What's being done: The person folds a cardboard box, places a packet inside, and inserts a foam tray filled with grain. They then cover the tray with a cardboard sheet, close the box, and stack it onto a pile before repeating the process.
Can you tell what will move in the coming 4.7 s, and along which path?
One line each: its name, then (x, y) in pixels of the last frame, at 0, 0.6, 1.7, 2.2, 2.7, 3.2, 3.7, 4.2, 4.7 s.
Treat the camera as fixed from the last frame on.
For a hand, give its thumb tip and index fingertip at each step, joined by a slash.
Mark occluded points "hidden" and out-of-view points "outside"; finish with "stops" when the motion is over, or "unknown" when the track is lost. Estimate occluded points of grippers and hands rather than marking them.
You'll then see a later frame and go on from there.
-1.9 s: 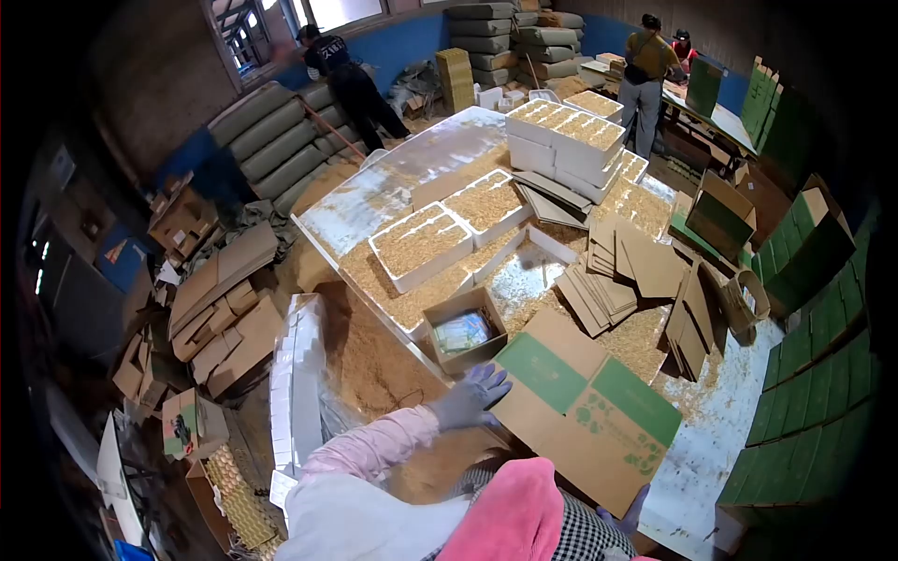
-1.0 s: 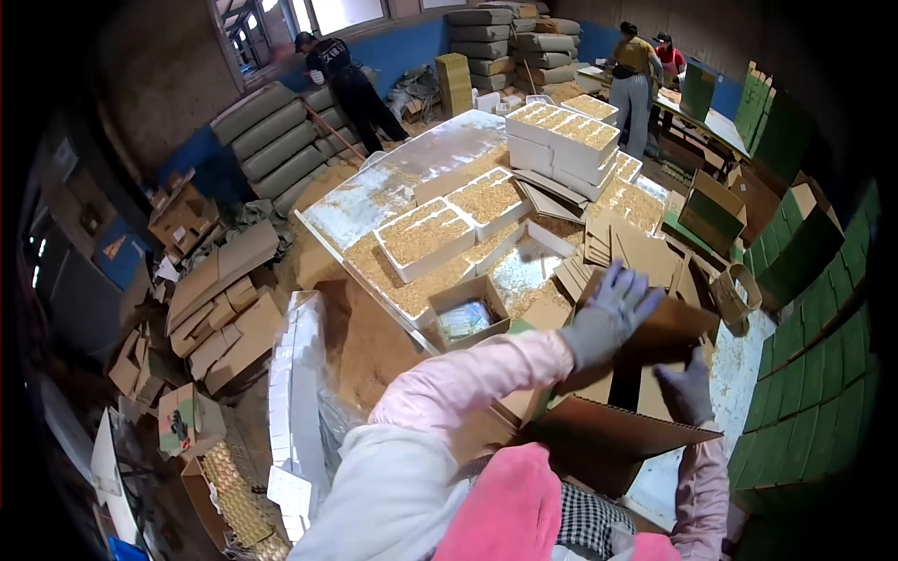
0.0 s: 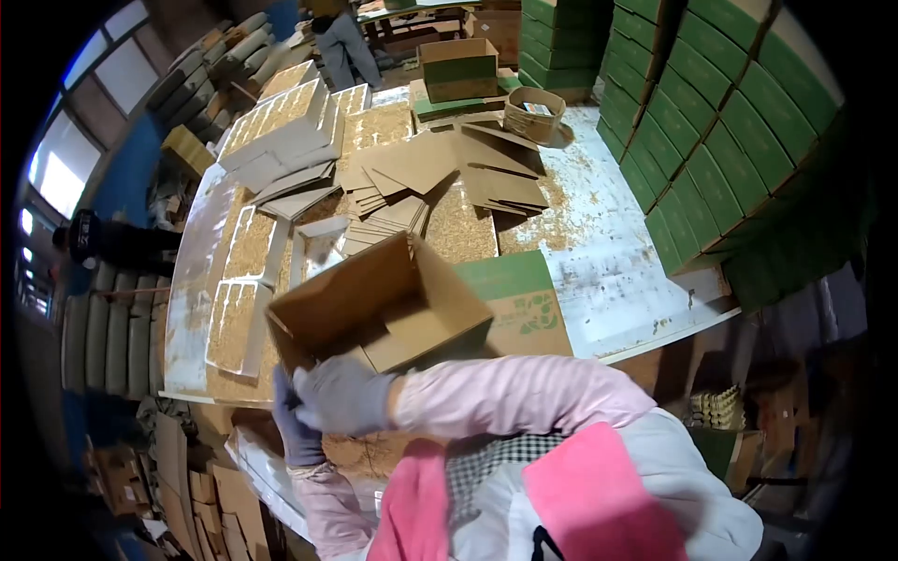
green and brown cardboard box: (379, 316) (384, 333) (435, 317) (442, 366) (434, 303) (429, 282) stops
white foam tray of grain: (460, 229) (460, 229) (471, 181) (426, 296) stops
brown cardboard sheet: (502, 189) (502, 189) (502, 189) (502, 189) (502, 189) (494, 176) (448, 128) (428, 141) (417, 172)
left hand: (297, 378)/(296, 362) (308, 379)/(292, 358) (346, 311)/(330, 283) (336, 315)/(335, 284) (349, 309)/(332, 287) (342, 286)/(336, 284) (323, 358)/(313, 356) (304, 353)/(304, 354) (335, 361)/(319, 356)
right hand: (303, 412)/(318, 386) (487, 187)/(489, 183) (567, 159)/(557, 145) (466, 214)/(443, 212) (464, 180)/(456, 173) (514, 187)/(513, 185) (546, 169)/(538, 153) (543, 176)/(535, 158) (530, 200)/(520, 182)

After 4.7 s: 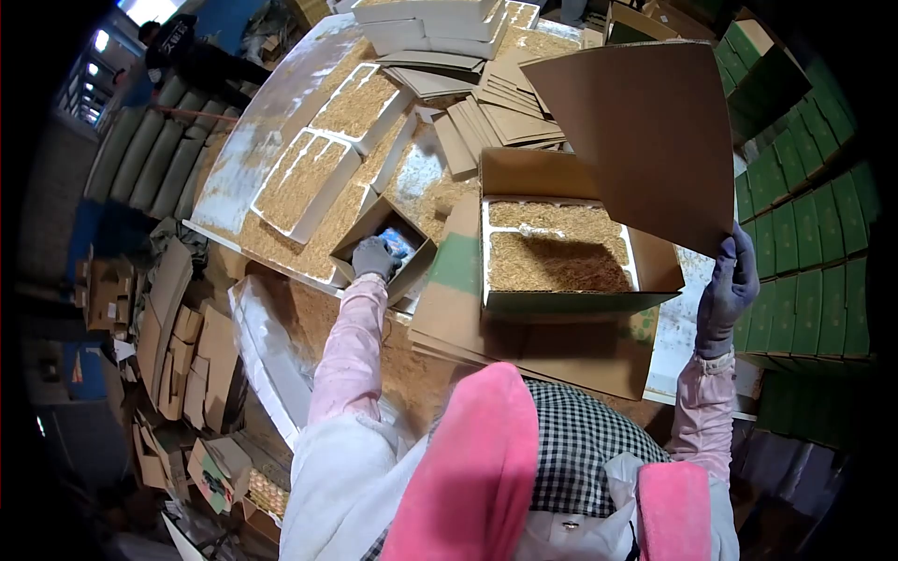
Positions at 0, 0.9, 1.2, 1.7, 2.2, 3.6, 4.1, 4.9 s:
green and brown cardboard box: (572, 241) (572, 241) (572, 241) (624, 244) (718, 253) (729, 254) stops
green and brown cardboard box: (512, 330) (512, 330) (512, 330) (512, 330) hidden (580, 240) (565, 261) (556, 250)
brown cardboard sheet: (645, 140) (585, 249) (616, 255) (633, 254) (722, 260) (737, 267) stops
left hand: (399, 262)/(384, 249) (602, 290)/(609, 259) (497, 208)/(499, 175) (544, 248)/(540, 233) (690, 250)/(689, 230) (574, 267)/(602, 193) (588, 260)/(585, 229) (380, 197)/(363, 175)
right hand: (726, 243)/(724, 219) (626, 307)/(623, 298) (662, 248)/(654, 223) (667, 268)/(659, 248) (715, 370)/(711, 363) (643, 236)/(689, 181) (676, 258)/(673, 224) (599, 225)/(610, 191)

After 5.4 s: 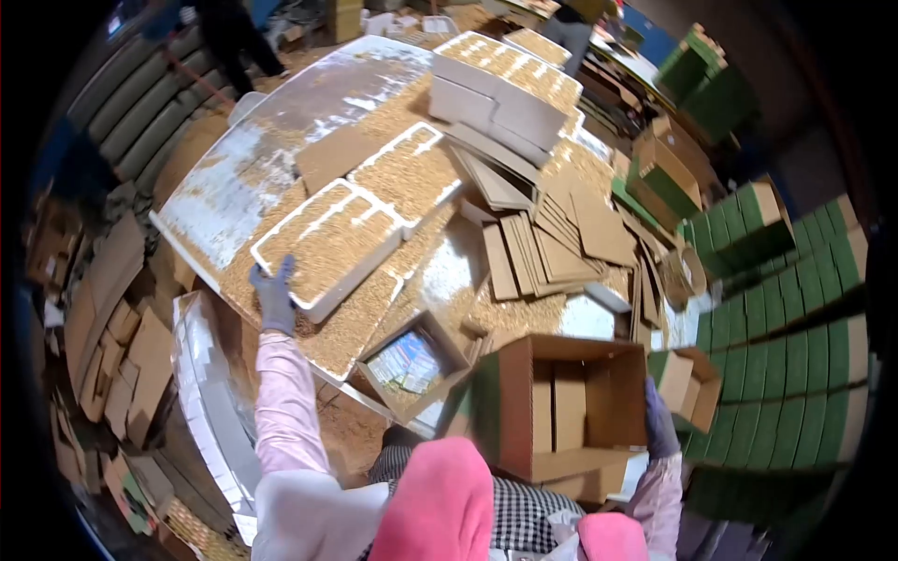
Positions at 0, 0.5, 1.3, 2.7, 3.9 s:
green and brown cardboard box: (561, 410) (583, 445) (606, 405) (626, 427) (682, 356)
white foam tray of grain: (326, 245) (645, 364) (587, 403) hidden hidden
brown cardboard sheet: hidden hidden (640, 314) (588, 404) (680, 379)
left hand: (288, 257)/(267, 258) (617, 362)/(601, 343) (565, 398)/(567, 359) (610, 452)/(618, 415) (658, 355)/(657, 356)
right hand: (644, 400)/(644, 378) (638, 391)/(633, 370) (626, 340)/(638, 331) (620, 437)/(606, 434) (732, 406)/(728, 398)

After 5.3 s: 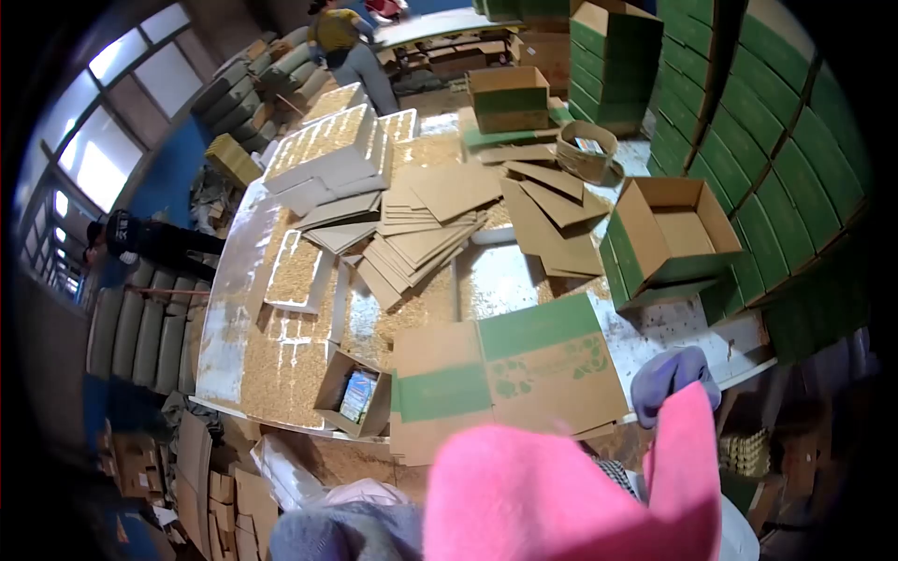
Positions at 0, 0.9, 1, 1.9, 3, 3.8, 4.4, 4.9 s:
green and brown cardboard box: (505, 376) (505, 376) (505, 376) (435, 292) (472, 329) (471, 358) (442, 351) (457, 348)
left hand: outside outside (420, 558)/(420, 552) (372, 416)/(337, 371) (491, 386)/(495, 339) (474, 362)/(453, 312) (398, 357)/(363, 321) (306, 357)/(286, 344)
right hand: (692, 402)/(681, 410) (634, 401)/(614, 390) (624, 385)/(614, 347) (628, 317)/(631, 226) (530, 305)/(523, 267) (534, 324)/(524, 301) (448, 362)/(448, 327) (518, 310)/(521, 295)

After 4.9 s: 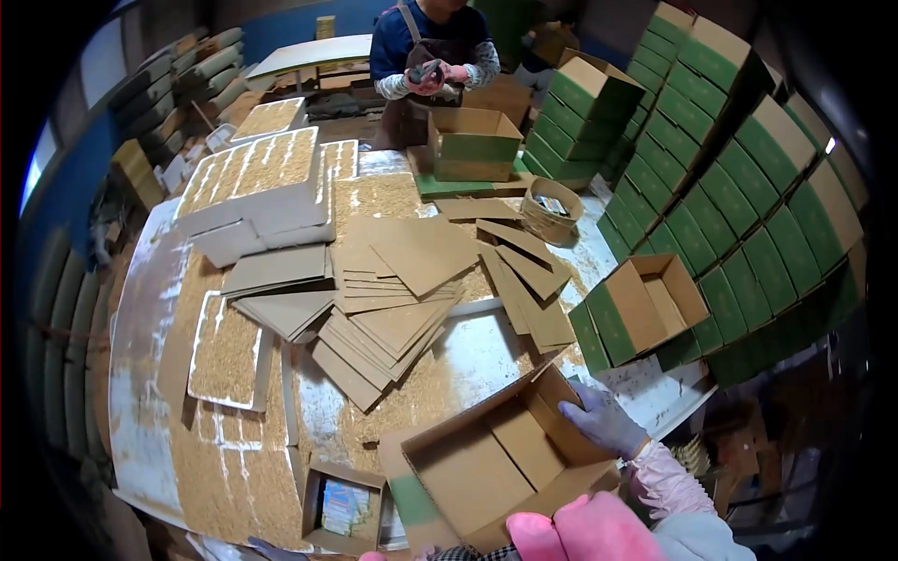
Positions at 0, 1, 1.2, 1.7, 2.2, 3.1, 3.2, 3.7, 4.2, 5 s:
green and brown cardboard box: (502, 463) (502, 455) (504, 454) (513, 458) (553, 485) (492, 458) stops
white foam tray of grain: (246, 498) (246, 498) (250, 497) (226, 540) (494, 404) (482, 458) (482, 458) (482, 458) (482, 458) hidden
brown cardboard sheet: (512, 295) (512, 295) (512, 295) (512, 295) (512, 295) (511, 294) (517, 293) (566, 328) (588, 335) (557, 472)
left hand: (286, 490)/(248, 473) (270, 507)/(241, 496) (262, 521)/(237, 511) outside (488, 459)/(486, 440) (384, 524)/(364, 513) (300, 540)/(293, 532) (341, 508)/(335, 507) (344, 504)/(329, 509) (505, 505)/(477, 489)
right hand: (566, 414)/(563, 396) (571, 404)/(568, 379) (570, 405)/(566, 383) (569, 411)/(556, 379) (566, 400)/(545, 386) (526, 328)/(535, 316) (532, 327)/(538, 322) (608, 364)/(603, 361) (634, 393)/(628, 380) (562, 477)/(539, 470)

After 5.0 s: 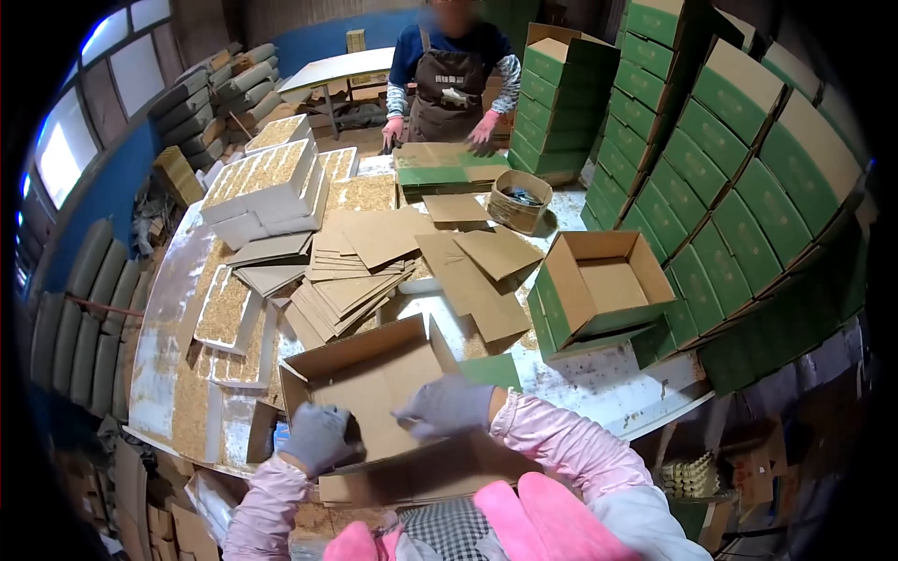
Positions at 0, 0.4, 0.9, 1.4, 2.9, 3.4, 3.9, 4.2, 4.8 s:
green and brown cardboard box: (376, 396) (383, 417) (381, 396) (482, 286) (622, 268) stops
green and brown cardboard box: (449, 470) (449, 470) (449, 470) (449, 470) (402, 406) (429, 402) (450, 425) (393, 415) (436, 408)
brown cardboard sheet: (382, 400) (403, 419) (389, 396) (496, 281) (638, 267) (638, 267) (638, 267) (638, 267) hidden
left hand: (364, 437)/(346, 415) (340, 418)/(339, 404) (354, 418)/(329, 395) (403, 320)/(406, 309) (282, 464)/(276, 439) (422, 451)/(425, 410) (417, 394)/(415, 362) (339, 435)/(321, 382) (341, 405)/(320, 377)
right hand: (419, 425)/(401, 414) (358, 374)/(347, 352) (424, 396)/(426, 357) (638, 287)/(628, 278) (509, 451)/(513, 381) (440, 372)/(490, 297) (493, 410)/(499, 359) (476, 419)/(467, 389) (481, 393)/(487, 365)

